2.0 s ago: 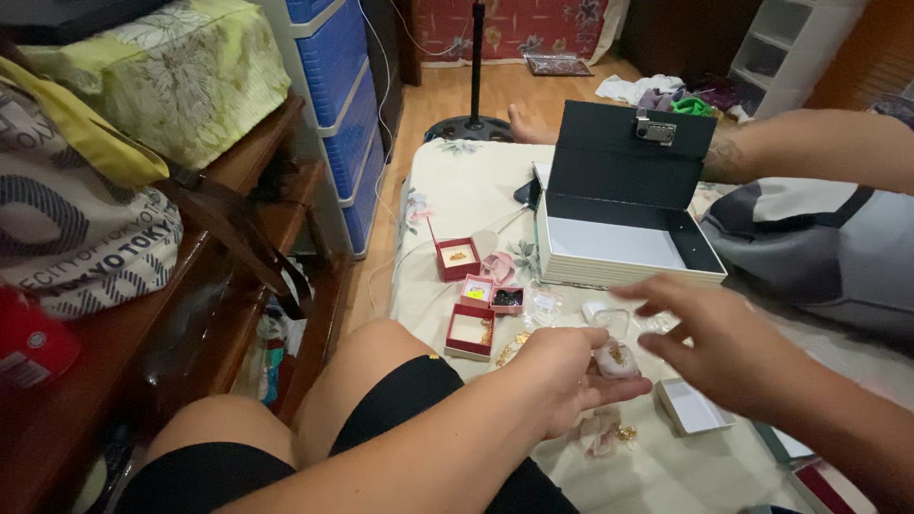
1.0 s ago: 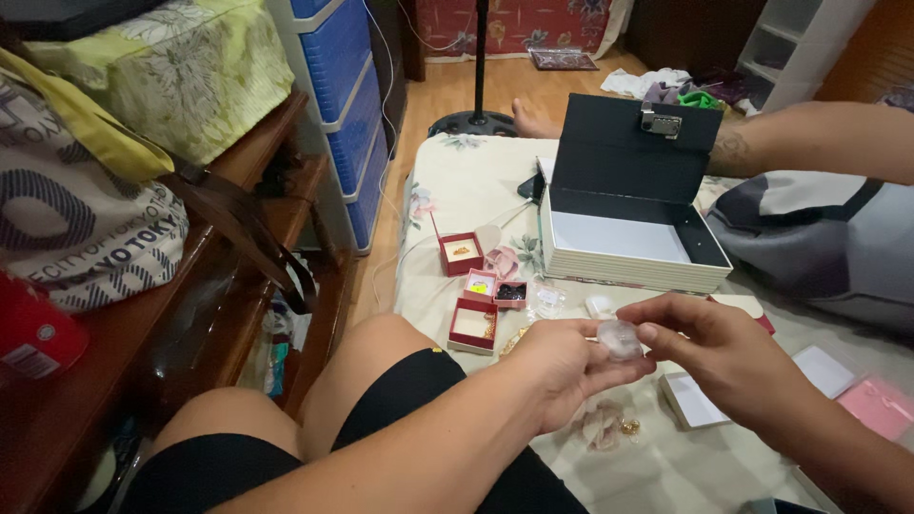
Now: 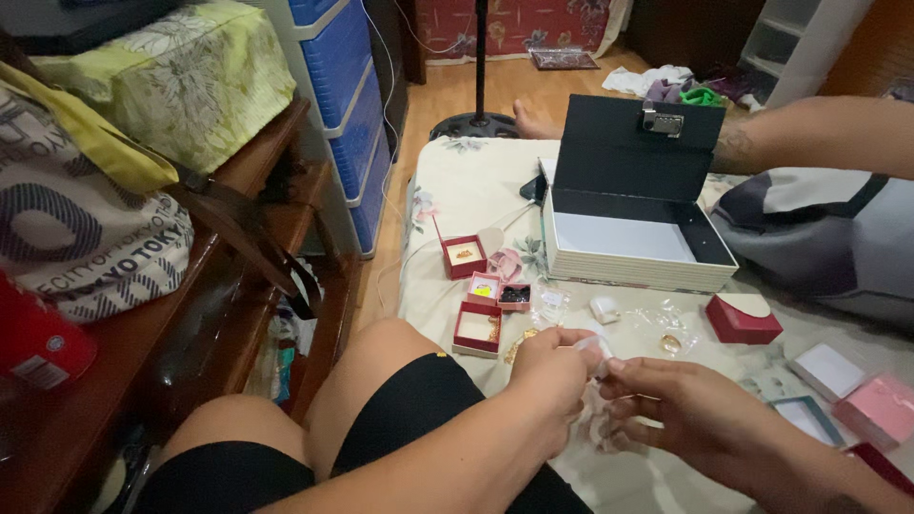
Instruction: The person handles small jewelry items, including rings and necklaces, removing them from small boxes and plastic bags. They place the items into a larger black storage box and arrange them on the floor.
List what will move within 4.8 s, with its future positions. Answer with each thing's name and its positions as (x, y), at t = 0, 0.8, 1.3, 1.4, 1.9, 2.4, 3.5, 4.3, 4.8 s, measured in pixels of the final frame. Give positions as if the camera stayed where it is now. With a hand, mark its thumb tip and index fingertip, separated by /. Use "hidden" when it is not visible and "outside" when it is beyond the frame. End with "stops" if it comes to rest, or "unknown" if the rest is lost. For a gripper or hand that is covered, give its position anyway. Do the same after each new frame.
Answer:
small clear plastic case with white padding: (593, 353) (592, 335) (594, 333) (594, 333) (594, 332) (593, 331) (624, 289) (600, 282) (596, 274)
gold ring: (670, 343) (670, 343) (667, 331) (646, 314) (637, 306) (673, 335) stops
left hand: (595, 351)/(595, 339) (596, 351)/(587, 344) (594, 347)/(598, 345) (595, 342)/(599, 334) (612, 307)/(609, 310) (588, 336)/(581, 322) (597, 271)/(616, 277) (580, 267)/(576, 263) (574, 266)/(570, 252)
right hand: (615, 360)/(602, 383) (726, 366)/(740, 388) (662, 340)/(672, 335) (647, 328)/(649, 317) (644, 329)/(633, 327) (691, 320)/(713, 318) (627, 316)/(619, 252) (589, 319)/(597, 254) (607, 293)/(590, 258)

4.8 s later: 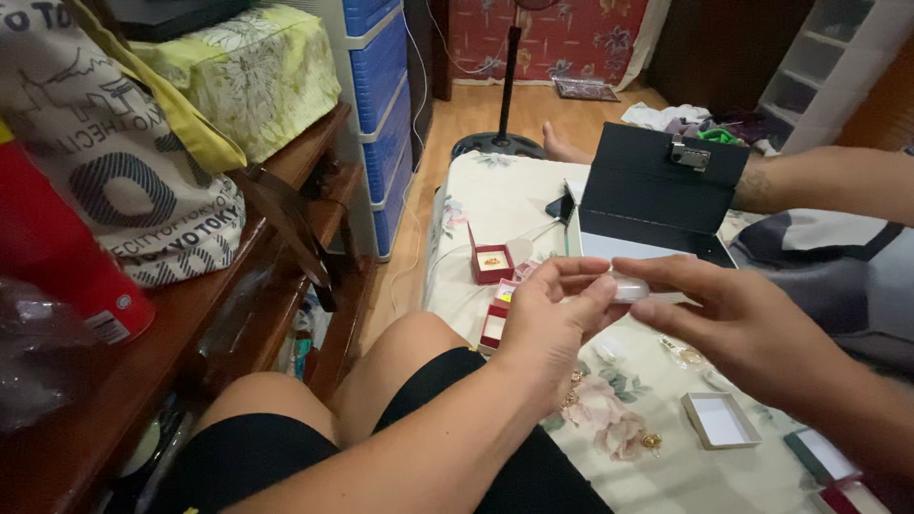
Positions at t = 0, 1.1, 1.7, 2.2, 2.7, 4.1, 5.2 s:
small clear plastic case with white padding: (627, 288) (640, 284) (641, 295) (646, 301) (666, 344) (636, 381) (641, 378)
left hand: (609, 278)/(603, 266) (639, 300)/(614, 269) (632, 312)/(625, 286) (637, 318)/(627, 298) (655, 351)/(646, 333) (623, 388)/(630, 378) (639, 313)/(639, 321)
right hand: (637, 307)/(620, 274) (664, 256)/(643, 263) (658, 300)/(656, 297) (649, 305)/(659, 310) (655, 353)/(664, 348) (633, 399)/(649, 400) (666, 366)/(668, 362)

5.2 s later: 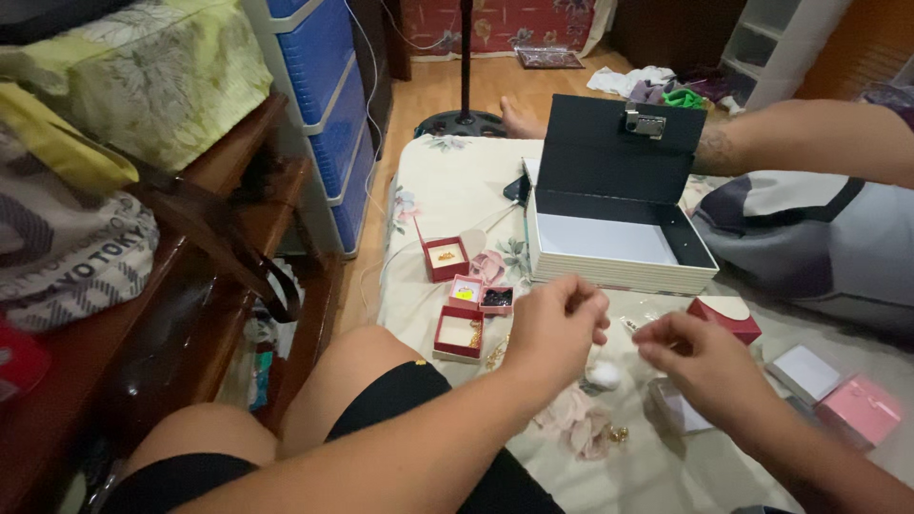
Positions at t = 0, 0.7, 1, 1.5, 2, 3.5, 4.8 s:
thin gold necklace with pendant: hidden (597, 307) (616, 295) (619, 277) (626, 219) (601, 225) (642, 265)
left hand: (601, 298)/(603, 305) (605, 225)/(608, 236) (602, 226)/(606, 238) (603, 223)/(614, 239) (546, 216)/(558, 220) (559, 324)/(559, 324) (526, 297)/(566, 319)
right hand: (636, 348)/(639, 342) (602, 378)/(612, 375) (635, 316)/(623, 309) (628, 269)/(620, 279) (732, 193)/(693, 189) (675, 99)/(634, 76) (744, 123)/(716, 112)

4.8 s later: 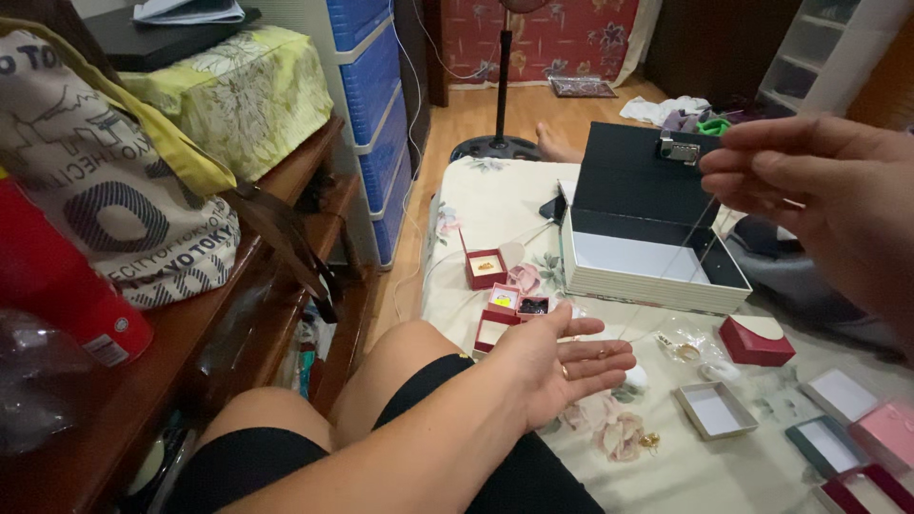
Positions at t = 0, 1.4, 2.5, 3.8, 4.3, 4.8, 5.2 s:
small clear plastic case with white padding: (634, 378) (634, 378) (634, 378) hidden (633, 318) (631, 281) (639, 282)
thin gold necklace with pendant: (671, 278) (660, 317) (697, 275) (720, 258) (717, 283) (655, 356) (660, 352)
left hand: (559, 306)/(597, 329) (621, 285)/(621, 252) (619, 362)/(625, 355) (613, 366)/(607, 348) (630, 326)/(623, 329) (630, 278)/(633, 287) (620, 276)/(638, 289)
right hand: (767, 153)/(742, 143) (669, 275)/(676, 302) (704, 212)/(687, 231) (767, 208)/(740, 212) (740, 245)/(720, 241) (647, 289)/(647, 292) (644, 289)/(650, 281)

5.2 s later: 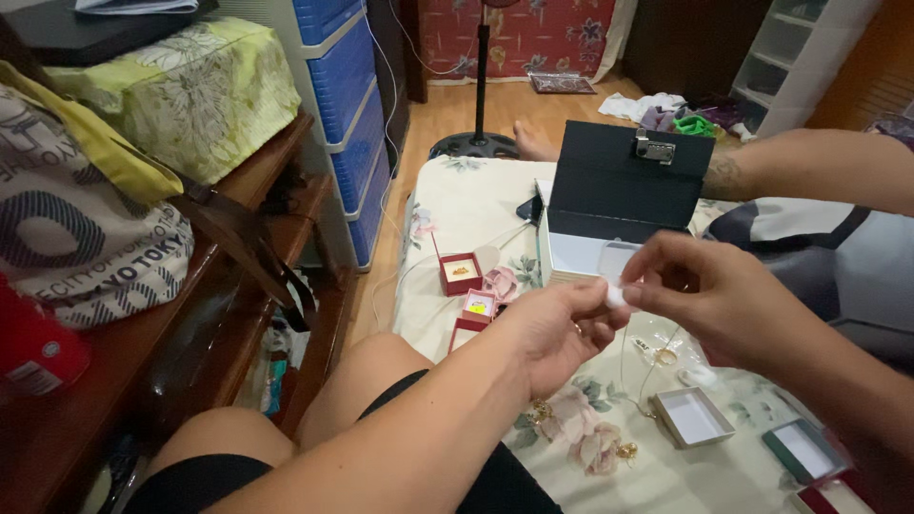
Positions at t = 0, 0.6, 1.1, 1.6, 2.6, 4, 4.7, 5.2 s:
small clear plastic case with white padding: (617, 286) (590, 301) (569, 340) (572, 345) stops
thin gold necklace with pendant: (640, 357) (638, 287) (636, 219) (630, 252) (600, 274) (592, 293) (578, 317) (572, 336)
left hand: (599, 278)/(617, 291) (577, 295)/(597, 295) (552, 334)/(567, 331) (559, 340)/(574, 336) (558, 342)/(569, 334) (550, 334)/(558, 340) (560, 345)/(563, 340) (557, 341)/(562, 335)
right hand: (623, 293)/(629, 284) (656, 261)/(652, 262) (727, 104)/(704, 105) (710, 105)/(680, 109) (650, 162)/(630, 165) (639, 235)/(627, 233) (615, 266)/(606, 273) (590, 318)/(587, 319)

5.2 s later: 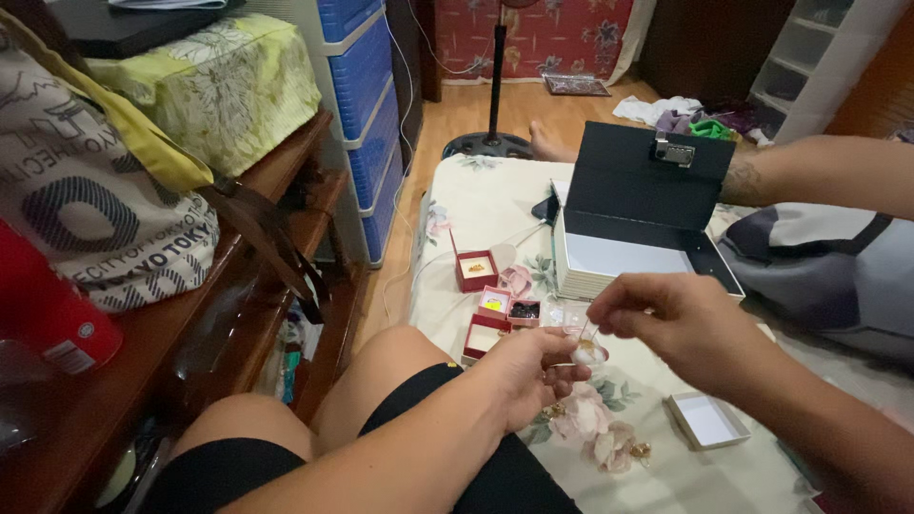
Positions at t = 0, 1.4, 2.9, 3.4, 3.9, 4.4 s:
small clear plastic case with white padding: (587, 350) (583, 362) (590, 337) (578, 321) (584, 319) (586, 322)
left hand: (570, 342)/(575, 335) (579, 359)/(584, 342) (586, 341)/(587, 322) (574, 319)/(573, 310) (577, 316)/(577, 307) (579, 312)/(575, 310)
right hand: (606, 319)/(602, 320) (603, 359)/(596, 379) (584, 362)/(595, 335) (566, 345)/(590, 331) (589, 324)/(582, 327) (573, 347)/(578, 337)

